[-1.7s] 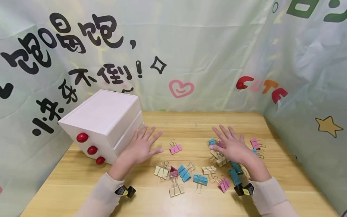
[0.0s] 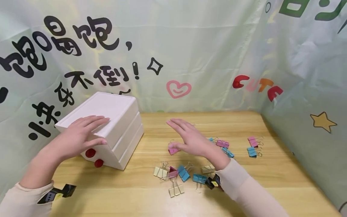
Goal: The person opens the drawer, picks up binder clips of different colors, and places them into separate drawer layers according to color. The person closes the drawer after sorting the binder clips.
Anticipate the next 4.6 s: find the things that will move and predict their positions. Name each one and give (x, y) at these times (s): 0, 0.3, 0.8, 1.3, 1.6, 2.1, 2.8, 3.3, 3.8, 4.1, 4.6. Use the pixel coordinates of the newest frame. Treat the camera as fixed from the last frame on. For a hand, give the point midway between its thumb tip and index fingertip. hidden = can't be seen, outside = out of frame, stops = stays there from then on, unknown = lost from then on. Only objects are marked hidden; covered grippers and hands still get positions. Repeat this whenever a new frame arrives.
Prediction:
white drawer cabinet with red knobs: (106, 128) (105, 127) (107, 127) (108, 127) (107, 127) (107, 128) (116, 126) (126, 124) (136, 122) (140, 121) (150, 120)
white top drawer with red knob: hidden hidden (101, 139) (91, 138) (91, 138) (92, 138) (106, 135) (124, 131) (140, 127) (145, 125) (156, 124)
left hand: (110, 131) (109, 132) (117, 130) (97, 125) (89, 123) (90, 123) (101, 122) (114, 121) (127, 120) (133, 119) (145, 118)
right hand: (170, 134) (160, 135) (145, 130) (128, 127) (118, 130) (108, 131) (124, 128) (141, 119) (155, 112) (161, 111) (172, 111)

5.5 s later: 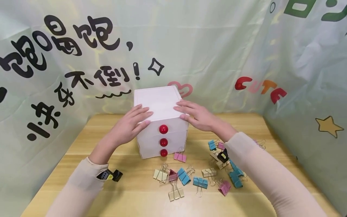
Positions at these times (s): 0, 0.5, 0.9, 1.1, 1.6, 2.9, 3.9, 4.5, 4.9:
white drawer cabinet with red knobs: (160, 122) (167, 121) (175, 121) (179, 121) (185, 119) stops
white top drawer with red knob: (163, 127) (170, 127) (177, 126) (182, 126) (188, 124) (187, 123) (187, 123) (187, 124) (187, 128)
left hand: (153, 118) (160, 117) (169, 115) (174, 114) (180, 113) (179, 120) (192, 128) (192, 128) (192, 138)
right hand: (181, 113) (188, 114) (197, 114) (202, 114) (207, 112) (199, 109) stops

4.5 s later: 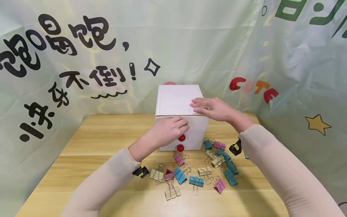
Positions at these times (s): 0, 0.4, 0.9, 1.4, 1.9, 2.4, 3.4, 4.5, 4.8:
white top drawer with red knob: (183, 124) (183, 127) (184, 133) stops
pale yellow binder clip: (157, 175) (157, 175) (157, 175) (157, 175) (157, 175) (157, 175) (157, 175) (143, 181) (140, 180)
left hand: (188, 127) (188, 137) (190, 149) (188, 157) (177, 164) (165, 170) (163, 173) (148, 183) (145, 182)

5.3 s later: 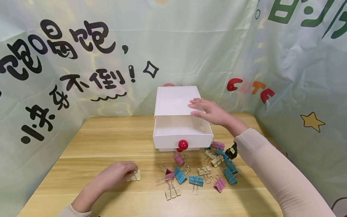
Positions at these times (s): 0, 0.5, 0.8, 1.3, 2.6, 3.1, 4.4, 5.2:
pale yellow binder clip: (134, 175) (134, 167) (133, 159) (136, 145) (168, 130) (165, 133) stops
left hand: (137, 175) (134, 168) (131, 160) (135, 145) (172, 126) (174, 129) (180, 162) (184, 179)

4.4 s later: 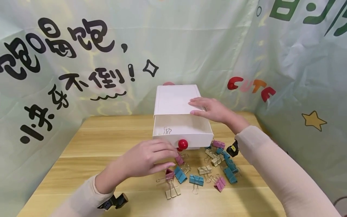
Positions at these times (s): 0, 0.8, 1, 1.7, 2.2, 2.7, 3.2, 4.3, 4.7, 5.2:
pale yellow binder clip: (173, 193) (173, 193) (173, 193) (173, 193) (173, 193) (171, 196) (170, 197) (172, 198) (171, 191) (173, 178)
left hand: (180, 162) (184, 179) (183, 182) (181, 192) (178, 194) (175, 199) (174, 200) (178, 202) (177, 193) (177, 181)

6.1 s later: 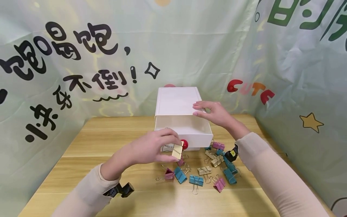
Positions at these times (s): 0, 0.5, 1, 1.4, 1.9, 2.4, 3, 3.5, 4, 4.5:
pale yellow binder clip: (177, 151) (176, 132) (176, 124) (178, 127) (178, 127) (177, 129) (181, 128) stops
left hand: (182, 154) (181, 134) (182, 125) (183, 131) (187, 131) (181, 130) (182, 121) (187, 123) (175, 112) (169, 108)

